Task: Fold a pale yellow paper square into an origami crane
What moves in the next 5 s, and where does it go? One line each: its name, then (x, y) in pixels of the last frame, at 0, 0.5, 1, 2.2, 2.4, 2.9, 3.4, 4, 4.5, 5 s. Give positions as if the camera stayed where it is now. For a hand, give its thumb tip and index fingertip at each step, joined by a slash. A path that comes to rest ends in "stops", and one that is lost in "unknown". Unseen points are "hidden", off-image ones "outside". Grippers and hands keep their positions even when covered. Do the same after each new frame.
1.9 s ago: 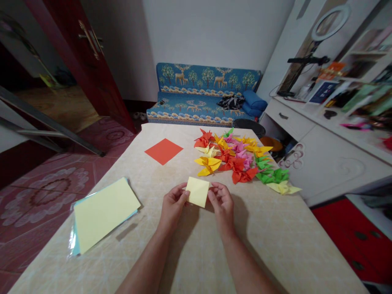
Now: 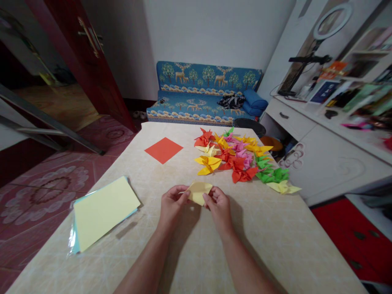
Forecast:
pale yellow folded origami paper: (198, 193) (198, 190) (198, 194) (198, 192) (200, 206) (196, 203) (198, 199) (201, 199) stops
left hand: (192, 192)/(190, 190) (193, 195)/(194, 190) (194, 195)/(195, 193) (196, 197)/(196, 192) (196, 195)/(196, 189) (192, 194)/(192, 192) (189, 193)/(194, 188) (193, 204)/(197, 184) (195, 199)/(198, 185) (196, 197)/(197, 192)

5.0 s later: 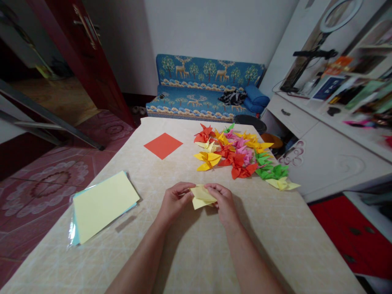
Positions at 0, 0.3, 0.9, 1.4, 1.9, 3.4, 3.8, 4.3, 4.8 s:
pale yellow folded origami paper: (202, 196) (197, 186) (196, 195) (196, 203) stops
left hand: (195, 192)/(196, 187) (191, 191)/(193, 188) (193, 202)/(193, 201) (185, 227)/(193, 218) (184, 228)/(192, 216) (188, 226)/(195, 213) (189, 225)/(196, 213) (191, 213)/(192, 213) (191, 211)/(191, 215)
right hand: (208, 188)/(206, 187) (212, 187)/(210, 181) (205, 198)/(200, 199) (206, 208)/(199, 209) (204, 203)/(202, 205) (204, 201)/(202, 202) (206, 200)/(204, 194) (205, 199)/(206, 196) (204, 198)/(204, 196)

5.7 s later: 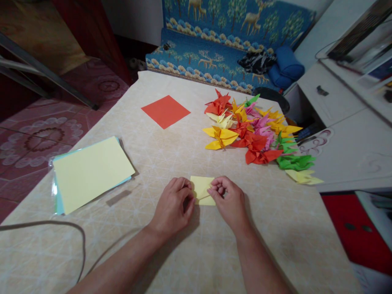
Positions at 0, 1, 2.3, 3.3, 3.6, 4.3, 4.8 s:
left hand: (193, 199)/(194, 201) (194, 199)/(195, 201) (194, 201)/(210, 189) (195, 200)/(210, 189) (193, 199)/(210, 187) (189, 202)/(203, 201) (191, 190)/(189, 189)
right hand: (212, 189)/(213, 187) (215, 189)/(214, 187) (214, 188)/(212, 188) (218, 193)/(217, 189) (207, 197)/(209, 191) (212, 184)/(212, 174) (217, 183)/(218, 186)

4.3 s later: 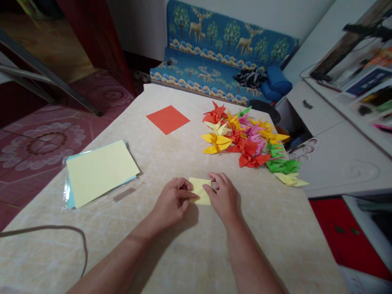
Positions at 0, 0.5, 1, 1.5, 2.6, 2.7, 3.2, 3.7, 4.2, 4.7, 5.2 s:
pale yellow folded origami paper: (200, 191) (201, 183) (188, 182) (190, 207) (198, 195) (198, 196) (199, 195) (198, 194) stops
left hand: (188, 200)/(200, 199) (190, 188)/(188, 187) (182, 177)/(182, 176) (190, 192)/(196, 194) (198, 214)/(200, 198) (200, 219)/(201, 200) (197, 213)/(202, 202) (194, 203)/(201, 197) (191, 203)/(194, 203) (190, 201)/(192, 201) (189, 200)/(189, 203)
right hand: (209, 184)/(209, 175) (213, 183)/(214, 186) (202, 188)/(202, 189) (200, 192)/(198, 189) (214, 195)/(206, 191) (214, 194)/(207, 193) (213, 194)/(208, 194) (212, 196)/(206, 195) (210, 195)/(207, 195) stops

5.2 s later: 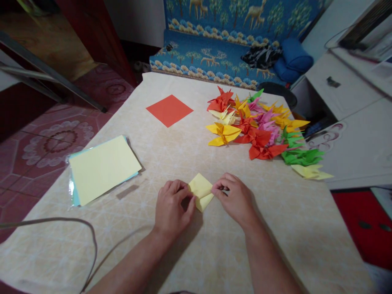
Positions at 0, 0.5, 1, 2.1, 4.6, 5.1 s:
pale yellow folded origami paper: (201, 191) (201, 191) (201, 191) (202, 191) (198, 176) (196, 172)
left hand: (195, 197)/(194, 200) (196, 196)/(195, 200) (195, 195)/(195, 199) (194, 198)/(201, 191) (204, 191)/(197, 181) unknown
right hand: (216, 188)/(215, 192) (214, 190)/(214, 192) (215, 189)/(215, 192) (217, 189)/(216, 191) (203, 181)/(206, 177) (202, 184)/(202, 176)

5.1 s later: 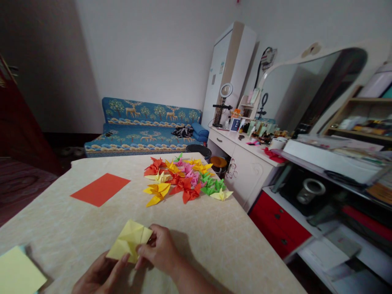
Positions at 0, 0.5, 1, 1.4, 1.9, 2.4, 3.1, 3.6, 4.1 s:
pale yellow folded origami paper: (130, 241) (138, 231) (150, 216) (151, 215) (143, 231) (139, 237) (139, 233) (155, 217) (155, 223)
right hand: (137, 251)/(139, 242) (142, 245)/(141, 234) (144, 230)/(147, 220) (147, 224)/(147, 228) (139, 244)/(142, 248) (134, 249)/(136, 254) (138, 241)/(140, 253) (152, 224)/(156, 242) (161, 218)/(161, 224)

